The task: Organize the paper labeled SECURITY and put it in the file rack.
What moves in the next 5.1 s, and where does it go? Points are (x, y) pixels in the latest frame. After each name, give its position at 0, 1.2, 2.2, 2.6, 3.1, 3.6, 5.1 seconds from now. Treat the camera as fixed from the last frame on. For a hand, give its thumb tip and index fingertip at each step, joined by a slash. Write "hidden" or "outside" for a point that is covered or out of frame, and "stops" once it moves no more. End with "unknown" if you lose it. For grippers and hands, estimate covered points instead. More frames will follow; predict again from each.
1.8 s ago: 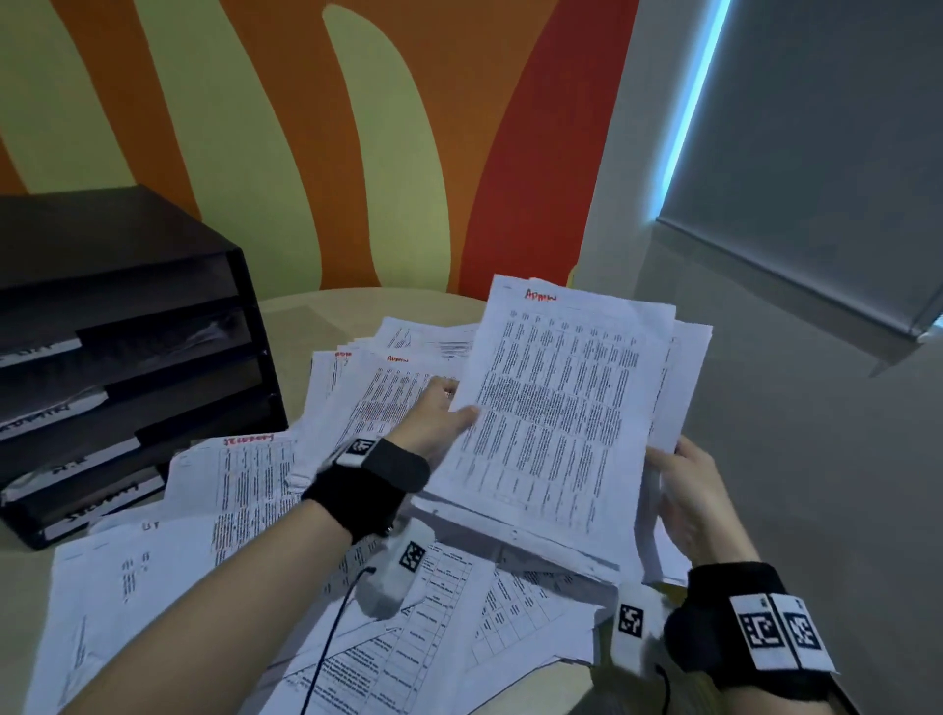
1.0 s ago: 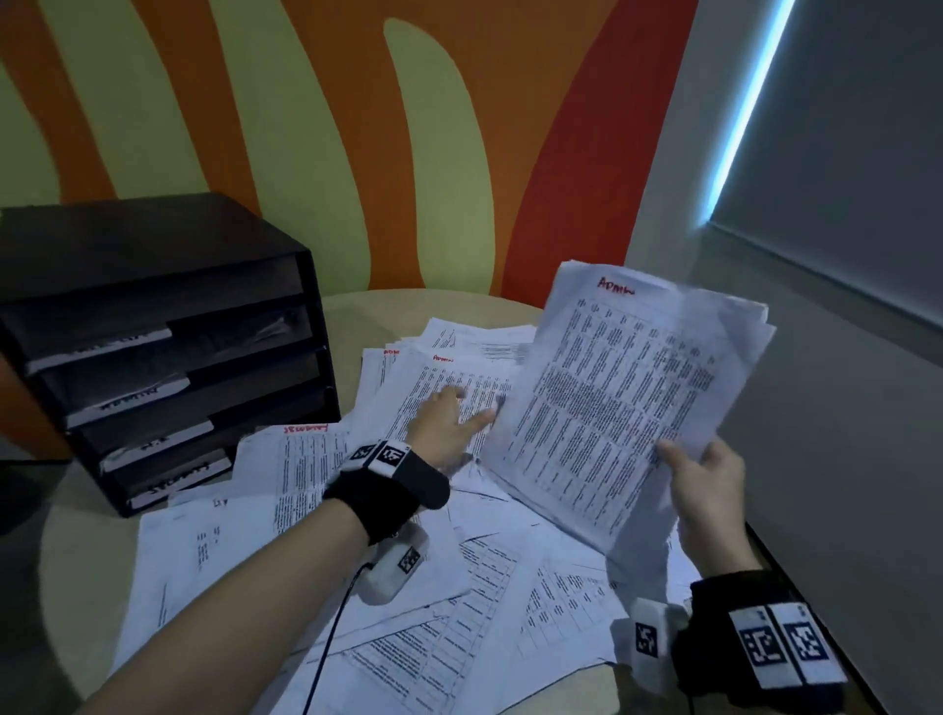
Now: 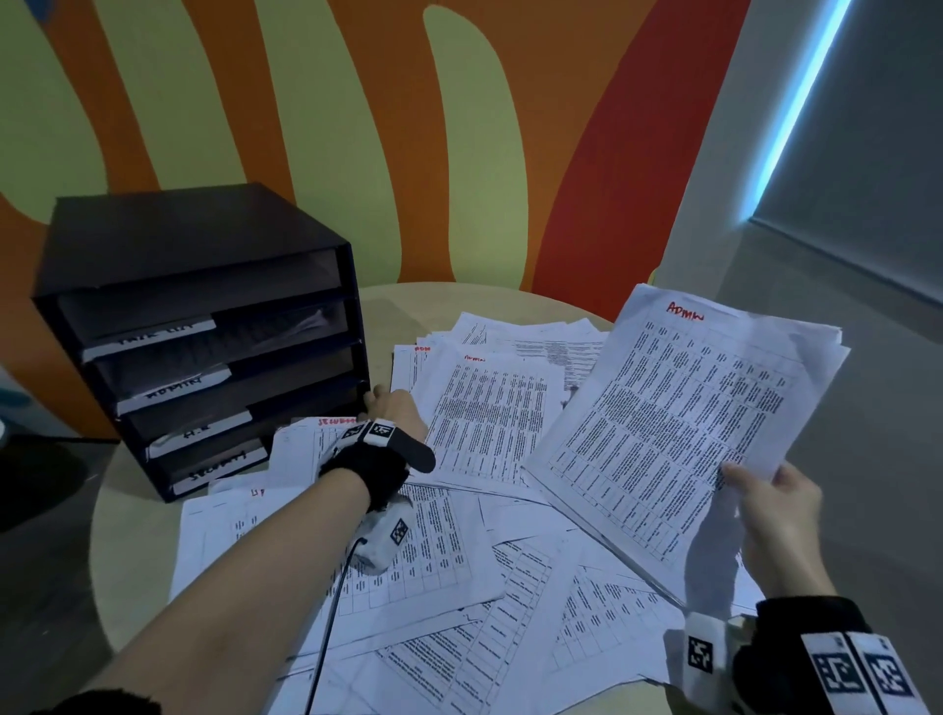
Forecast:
stack of papers labeled ADMIN: (681, 439) (689, 454) (657, 419) (663, 454) (660, 458) (644, 478) (569, 395)
sheet with red ADMIN label: (486, 420) (562, 408) (650, 424) (661, 457) (657, 462) (641, 479) hidden
sheet with black ADMIN label: hidden hidden (478, 420) (472, 424) (480, 418) (480, 387) (568, 395)
left hand: (414, 428)/(404, 427) (490, 375)/(498, 378) (504, 403)/(459, 371) (444, 456)/(387, 394) (411, 442)/(410, 434) (416, 382)/(423, 387) (492, 383)/(496, 382)
right hand: (728, 459)/(732, 447) (699, 468)/(694, 445) (709, 435)/(710, 425) (727, 459)/(734, 439) (722, 468)/(729, 446) (710, 477)/(711, 455) (637, 404)/(675, 360)

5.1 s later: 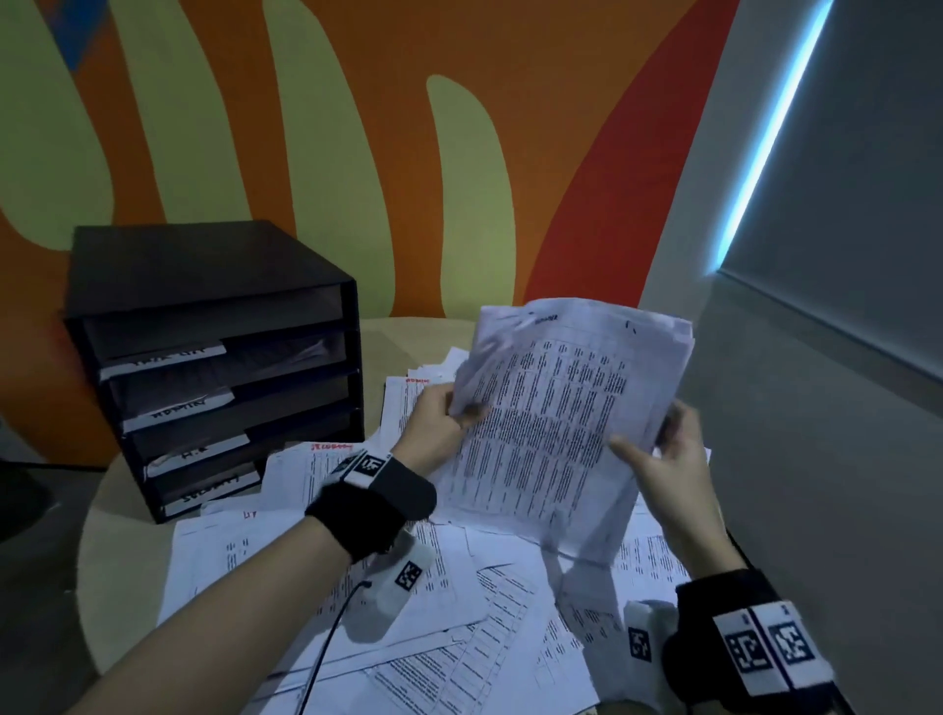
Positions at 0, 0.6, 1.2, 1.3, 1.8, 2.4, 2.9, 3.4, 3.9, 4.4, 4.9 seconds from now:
stack of papers labeled ADMIN: (553, 425) (506, 403) (441, 440) (439, 436) (420, 441) (329, 466) (298, 400) (229, 396) (223, 380) (249, 370) (249, 370)
sheet with black ADMIN label: (553, 425) (505, 403) (441, 440) (439, 436) (420, 441) (329, 466) (298, 400) hidden hidden hidden hidden
left hand: (482, 412)/(486, 411) (434, 338)/(368, 263) (366, 432)/(365, 396) (361, 428)/(361, 399) (321, 419)/(312, 396) (103, 304)/(122, 299) (103, 313)/(126, 301) (102, 324)/(124, 304) (102, 328)/(124, 304) (110, 334)/(128, 305) (298, 488)/(279, 459)
right hand: (613, 433)/(647, 394) (609, 385)/(604, 403) (511, 461)/(508, 434) (517, 447)/(511, 437) (487, 450)/(502, 461) (409, 477)/(440, 466) (364, 435)/(364, 425) (257, 403)/(256, 398) (231, 376)/(256, 380) (316, 409)/(318, 413) (437, 531)/(477, 487)

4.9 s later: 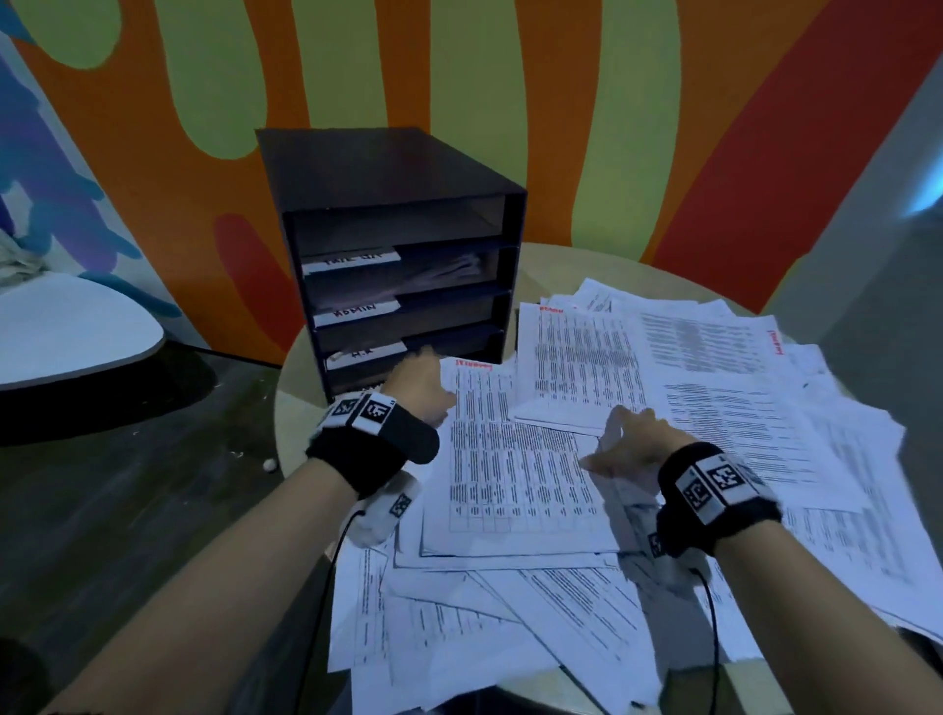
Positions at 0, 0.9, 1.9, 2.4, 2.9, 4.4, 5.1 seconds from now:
stack of papers labeled SECURITY: (516, 457) (482, 405) (641, 474) (640, 463) (678, 458) (670, 483) (657, 477)
sheet with black SECURITY label: hidden (513, 519) (483, 463) (490, 399) (572, 376) (675, 480) (661, 476)
sheet with faint pencil SECURITY label: (567, 612) (567, 612) (567, 612) (567, 612) (567, 612) (567, 612) (508, 511)
left hand: (450, 398)/(431, 369) (446, 325)/(457, 338) (440, 393)/(435, 395) (452, 316)/(446, 337) (494, 284)/(502, 275) (449, 447)/(433, 430) (413, 416)/(414, 417)
right hand: (582, 460)/(621, 424) (585, 435)/(626, 440) (725, 467)/(718, 455) (741, 465)/(733, 438) (733, 464)/(715, 448) (757, 478)/(752, 458) (741, 469)/(735, 451)

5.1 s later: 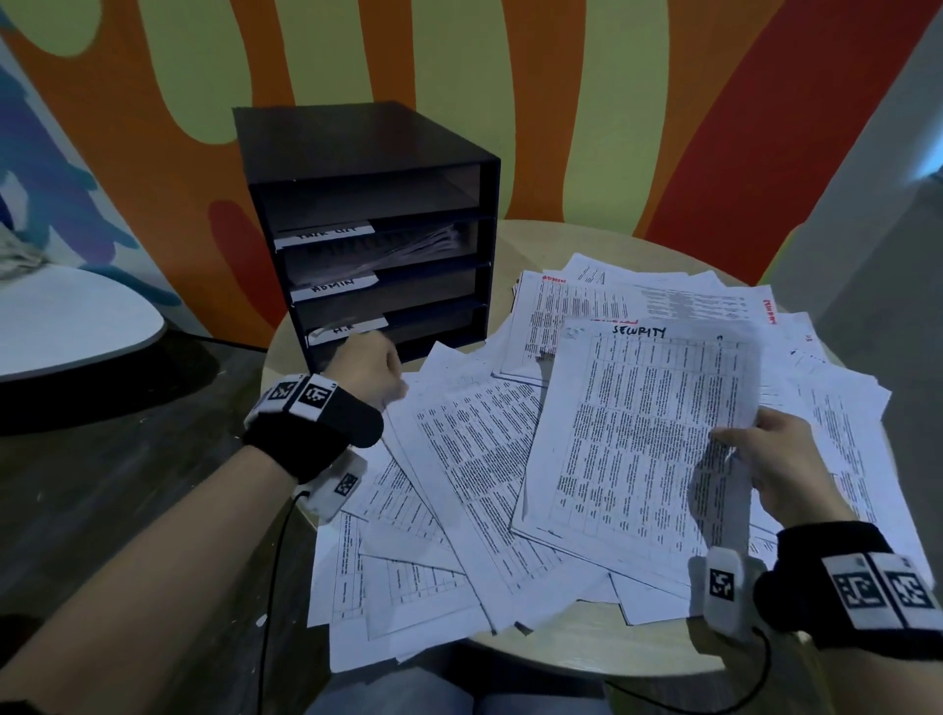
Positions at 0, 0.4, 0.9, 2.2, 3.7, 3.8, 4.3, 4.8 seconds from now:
stack of papers labeled SECURITY: (641, 445) (632, 447) (631, 447) (646, 434) (635, 424) (634, 425) (636, 424) (694, 392)
sheet with faint pencil SECURITY label: (479, 472) (477, 473) (477, 475) (482, 282) (635, 424) (634, 425) (637, 424) (700, 377)
sheet with red SECURITY label: hidden hidden hidden (500, 522) (464, 459) (455, 431) (454, 358) (570, 373)
left hand: (394, 388)/(395, 388) (384, 421)/(378, 407) (383, 424)/(381, 413) (381, 189)/(383, 174) (381, 370)/(385, 374) (396, 315)/(397, 318) (410, 292)/(407, 314) (511, 304)/(510, 303)
right hand: (717, 431)/(712, 415) (707, 432)/(702, 415) (704, 431)/(702, 413) (728, 426)/(718, 415) (707, 420)/(709, 400) (704, 421)/(707, 402) (709, 425)/(708, 405) (700, 400)/(687, 380)

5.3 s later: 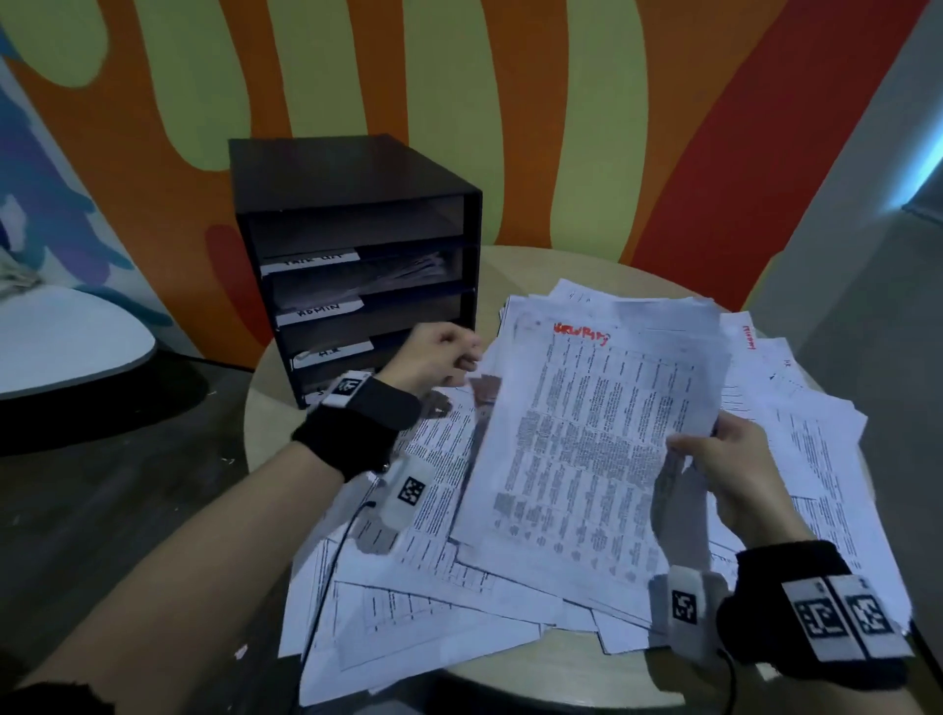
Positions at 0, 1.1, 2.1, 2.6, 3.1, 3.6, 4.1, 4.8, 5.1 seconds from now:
stack of papers labeled SECURITY: (597, 457) (605, 445) (603, 358) (575, 383) (564, 384) (534, 400) (435, 390) (388, 353) (395, 353)
sheet with red SECURITY label: (592, 460) (601, 449) (592, 363) (569, 390) (571, 391) (553, 404) (456, 391) hidden hidden
left hand: (473, 338)/(481, 343) (464, 383)/(442, 353) (505, 302)/(441, 216) (505, 368)/(491, 341) (489, 371)/(485, 351) (339, 225)/(326, 185) (287, 238)/(292, 206) (282, 250)/(291, 204) (282, 251)/(289, 205)
right hand: (672, 443)/(668, 427) (687, 436)/(683, 415) (709, 383)/(703, 402) (654, 417)/(656, 405) (630, 431)/(639, 406) (623, 429)/(618, 411) (486, 421)/(486, 408) (381, 366)/(368, 367) (385, 335)/(382, 354)

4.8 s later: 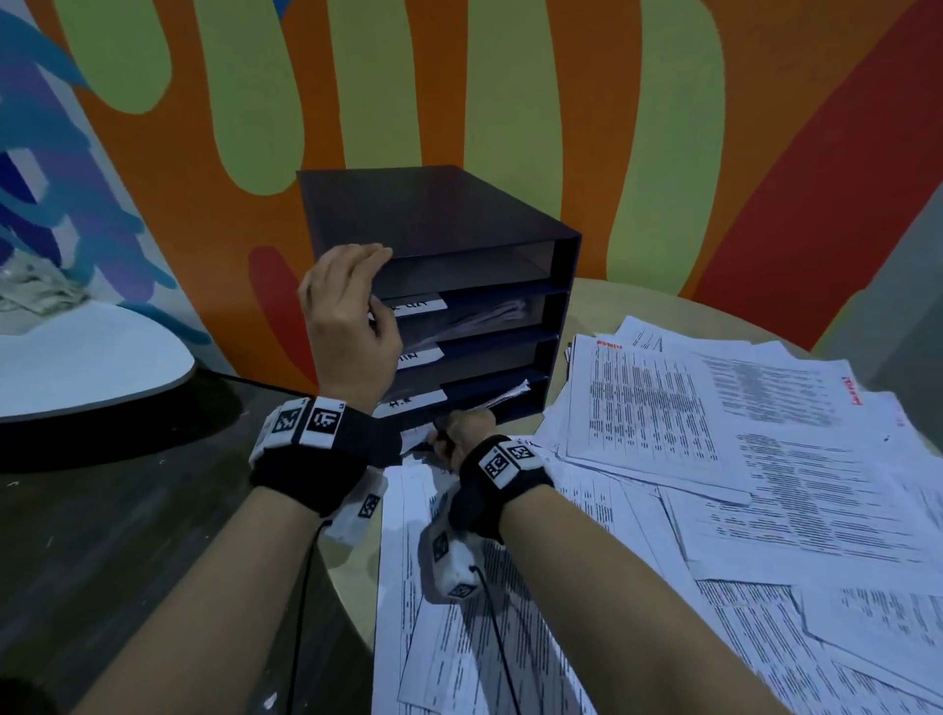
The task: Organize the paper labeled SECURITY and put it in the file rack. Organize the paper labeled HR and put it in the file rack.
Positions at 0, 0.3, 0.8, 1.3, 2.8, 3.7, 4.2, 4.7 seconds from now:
stack of papers labeled SECURITY: (471, 410) (476, 407) (506, 453) stops
stack of papers labeled HR: (508, 604) (508, 604) (508, 604) (508, 604) (752, 571) (734, 572) (730, 567) (851, 519)
sheet labeled HR: hidden hidden hidden hidden hidden (504, 594) (570, 387) (657, 538)
left hand: (369, 300)/(383, 251) (369, 301)/(381, 252) (468, 372)/(480, 343) (472, 468)/(476, 446) (449, 505)/(428, 458) (417, 485)/(419, 473) (493, 204)/(492, 223) (575, 378)/(575, 372)
right hand: (451, 417)/(438, 418) (456, 382)/(449, 401) (665, 468)/(676, 449) (690, 597)/(719, 530) (828, 572)/(829, 559) (800, 565)/(806, 546) (809, 570)/(808, 553) (819, 502)/(785, 508)

